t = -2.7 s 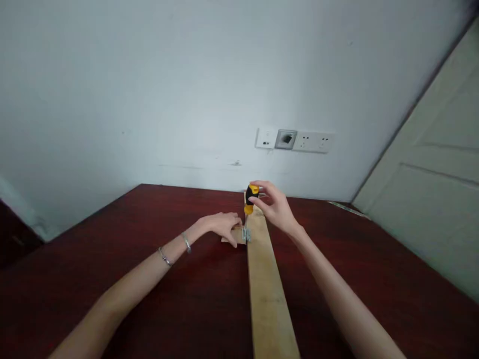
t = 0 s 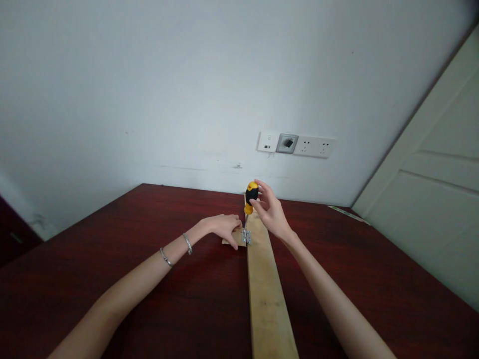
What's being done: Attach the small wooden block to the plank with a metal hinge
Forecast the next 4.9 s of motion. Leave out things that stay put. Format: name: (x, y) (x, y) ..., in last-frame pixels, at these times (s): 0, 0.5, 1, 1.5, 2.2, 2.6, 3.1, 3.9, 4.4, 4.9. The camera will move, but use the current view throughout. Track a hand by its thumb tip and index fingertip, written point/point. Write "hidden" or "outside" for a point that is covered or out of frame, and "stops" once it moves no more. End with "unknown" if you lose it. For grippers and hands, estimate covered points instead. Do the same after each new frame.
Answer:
right hand: (253, 201)/(254, 181) (252, 204)/(253, 184) (250, 205)/(252, 184) (251, 205)/(250, 183) (259, 199)/(268, 178) (258, 204)/(264, 181) (258, 203)/(263, 180) (258, 204)/(262, 181) (253, 208)/(257, 185) (257, 210)/(255, 187)

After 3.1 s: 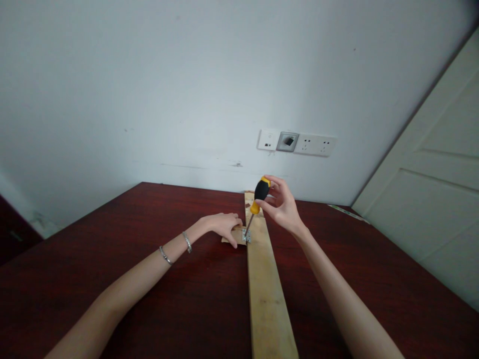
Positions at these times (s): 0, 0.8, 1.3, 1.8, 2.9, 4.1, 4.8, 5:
yellow and black screwdriver: (257, 204) (257, 205) (254, 208) (255, 210) (253, 212) stops
right hand: (259, 202)/(264, 179) (258, 202)/(263, 180) (254, 206)/(257, 184) (258, 208)/(256, 185) (251, 210)/(249, 188) (253, 204)/(246, 186) (254, 205)/(246, 186) (251, 206)/(247, 188)

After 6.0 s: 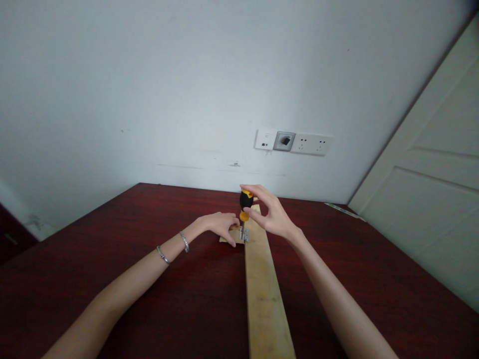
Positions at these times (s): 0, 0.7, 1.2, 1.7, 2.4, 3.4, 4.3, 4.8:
yellow and black screwdriver: (245, 212) (246, 212) (271, 209) (275, 221) (269, 223) (274, 218) (274, 215) (285, 208)
long wooden plank: (261, 274) (261, 274) (261, 274) (261, 274) (260, 270) (260, 270) (256, 266) (256, 265)
left hand: (235, 249)/(239, 228) (235, 248)/(239, 230) (235, 249)/(241, 226) (241, 218)/(242, 215) (249, 218)/(244, 222) (248, 213)/(245, 217) (246, 208)/(245, 206) (245, 209)/(244, 206)
right hand: (245, 209)/(239, 188) (244, 209)/(243, 188) (271, 186)/(273, 178) (269, 200)/(270, 207) (262, 203)/(262, 207) (272, 195)/(269, 197) (273, 192)/(270, 194) (283, 184)/(283, 188)

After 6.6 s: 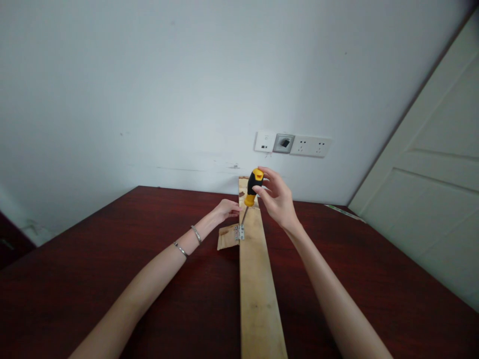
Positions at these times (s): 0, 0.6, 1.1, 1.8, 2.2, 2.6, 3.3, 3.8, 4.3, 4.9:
right hand: (255, 188)/(257, 169) (256, 189)/(256, 170) (250, 193)/(251, 175) (253, 192)/(248, 176) (253, 191)/(246, 177) (249, 191)/(245, 180) (250, 190)/(245, 175) (249, 192)/(243, 180) (248, 193)/(250, 177) (252, 192)/(248, 173)

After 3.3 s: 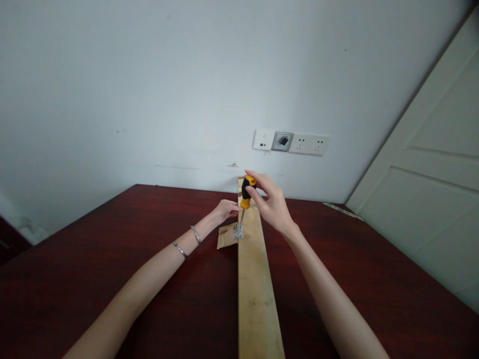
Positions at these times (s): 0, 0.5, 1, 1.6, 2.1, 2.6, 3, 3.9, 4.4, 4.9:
right hand: (248, 189)/(244, 174) (247, 191)/(242, 178) (247, 192)/(248, 176) (250, 191)/(246, 172) (249, 194)/(242, 178) (247, 195)/(239, 176) (250, 195)/(246, 171) (248, 201)/(240, 177) (243, 199)/(243, 178) (242, 198)/(242, 178)

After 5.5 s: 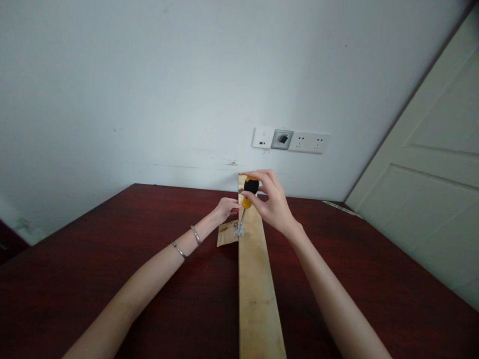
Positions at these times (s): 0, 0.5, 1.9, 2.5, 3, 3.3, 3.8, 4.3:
right hand: (248, 193)/(243, 174) (248, 197)/(242, 174) (251, 196)/(250, 175) (250, 197)/(250, 175) (249, 198)/(249, 177) (251, 197)/(249, 174) (256, 192)/(258, 165) (257, 191)/(261, 164)

